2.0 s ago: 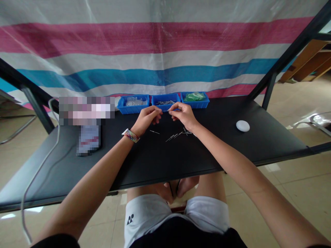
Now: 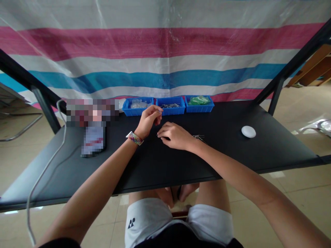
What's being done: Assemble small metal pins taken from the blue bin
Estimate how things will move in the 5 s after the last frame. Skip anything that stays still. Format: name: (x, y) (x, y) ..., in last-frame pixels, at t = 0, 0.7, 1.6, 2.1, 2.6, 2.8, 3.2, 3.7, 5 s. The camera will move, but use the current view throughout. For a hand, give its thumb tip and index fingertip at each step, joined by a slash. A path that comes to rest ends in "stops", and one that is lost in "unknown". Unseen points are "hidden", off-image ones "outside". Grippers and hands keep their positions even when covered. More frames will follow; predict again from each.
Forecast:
thin metal pin: (162, 130) (165, 125) (169, 113) (171, 113) (170, 114) (171, 114) (170, 115) (170, 112) hidden
left hand: (162, 113)/(162, 111) (162, 111)/(163, 111) (167, 113)/(165, 116) (168, 115)/(166, 116) (168, 114)/(166, 118) (169, 115)/(166, 119) (170, 116)/(166, 117) (166, 113)/(164, 114) (166, 116)/(166, 116)
right hand: (161, 138)/(157, 140) (169, 126)/(165, 129) (171, 113)/(173, 112) (175, 113)/(176, 112) (175, 114)/(175, 113) (175, 114)/(175, 113) (173, 114)/(174, 113) (175, 111)/(175, 110) (178, 137)/(176, 138)

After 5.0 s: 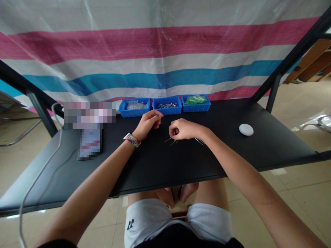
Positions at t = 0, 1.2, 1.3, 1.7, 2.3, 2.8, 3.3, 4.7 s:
thin metal pin: (169, 139) (168, 117) (167, 117) (168, 116) (167, 117) (168, 112) hidden hidden
thin metal pin: (173, 143) (173, 143) (173, 143) (173, 143) (173, 143) (173, 143) (173, 143) (166, 117)
right hand: (175, 138)/(173, 139) (169, 116)/(171, 116) (169, 117)/(171, 116) (170, 118)/(172, 116) (170, 117)/(172, 116) (172, 114)/(174, 112) (172, 118)/(169, 117) (167, 118)/(171, 117)

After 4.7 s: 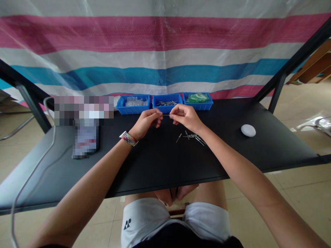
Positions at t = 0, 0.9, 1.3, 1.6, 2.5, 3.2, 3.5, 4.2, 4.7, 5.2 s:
thin metal pin: (179, 138) (179, 138) (179, 138) (179, 138) (179, 136) (174, 123) (172, 121) (172, 117) stops
left hand: (164, 114)/(161, 119) (164, 113)/(162, 118) (164, 114)/(162, 117) (164, 114)/(162, 116) (180, 139)/(176, 133) (174, 125)/(173, 125) (174, 121)/(170, 122) (169, 116)/(166, 122) (170, 118)/(167, 122) (171, 120)/(168, 121)
right hand: (167, 117)/(172, 115) (170, 114)/(172, 113) (170, 114)/(171, 113) (169, 115)/(170, 114) (181, 108)/(178, 109) (175, 125)/(176, 125) (174, 122)/(176, 123) (177, 118)/(178, 120) stops

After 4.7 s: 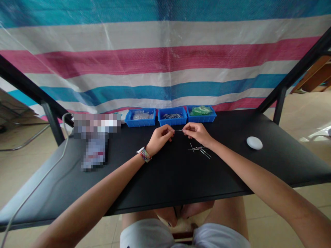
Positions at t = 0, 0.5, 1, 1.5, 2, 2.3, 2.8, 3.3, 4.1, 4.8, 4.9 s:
thin metal pin: (178, 130) (178, 131) (179, 131) (179, 132) (179, 133) (178, 133) (178, 128) (176, 116) hidden hidden hidden
thin metal pin: (192, 147) (192, 147) (192, 147) (192, 147) (192, 147) (192, 147) (192, 147) (192, 147) (184, 139) (177, 132) (177, 131)
right hand: (182, 131)/(183, 132) (182, 132)/(182, 131) (182, 132)/(184, 131) (181, 133)/(182, 132) (181, 134)/(183, 131) (180, 133)/(182, 131) (182, 127)/(185, 127) (183, 117)/(178, 118) (193, 147)/(189, 145) (182, 131)/(183, 130) (181, 132)/(183, 131)

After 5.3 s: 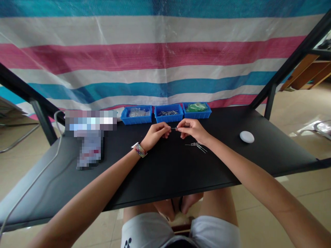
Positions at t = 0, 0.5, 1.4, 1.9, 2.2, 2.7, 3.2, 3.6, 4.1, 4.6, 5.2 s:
thin metal pin: (174, 128) (174, 126) (174, 129) (174, 128) (183, 117) hidden hidden hidden hidden hidden hidden
thin metal pin: hidden hidden hidden hidden hidden hidden (193, 142) (188, 138) (174, 127) stops
right hand: (175, 130)/(178, 128) (176, 128)/(177, 126) (176, 128)/(178, 124) (175, 130)/(178, 128) (184, 117)/(187, 119) (185, 117)/(183, 117) (194, 147)/(194, 143) (190, 141)/(190, 140) (179, 125)/(180, 125) (175, 129)/(177, 128) (176, 127)/(179, 126)

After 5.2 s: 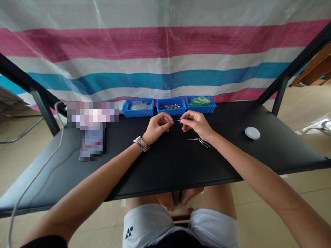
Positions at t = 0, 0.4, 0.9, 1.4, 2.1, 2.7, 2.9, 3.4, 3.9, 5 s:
thin metal pin: hidden hidden hidden hidden (201, 134) (200, 133) (197, 130) (179, 124) stops
left hand: (175, 122)/(171, 121) (174, 120)/(172, 125) (175, 120)/(171, 123) (175, 124)/(173, 126) (173, 126)/(174, 128) (174, 127)/(173, 129) (174, 126)/(174, 129) (174, 121)/(175, 128) (174, 123)/(174, 127) (175, 123)/(173, 126)
right hand: (179, 120)/(182, 120) (181, 121)/(183, 120) (179, 121)/(180, 118) (178, 119)/(182, 118) (192, 109)/(190, 110) (200, 135)/(199, 134) (196, 133)/(195, 131) (180, 122)/(183, 121) stops

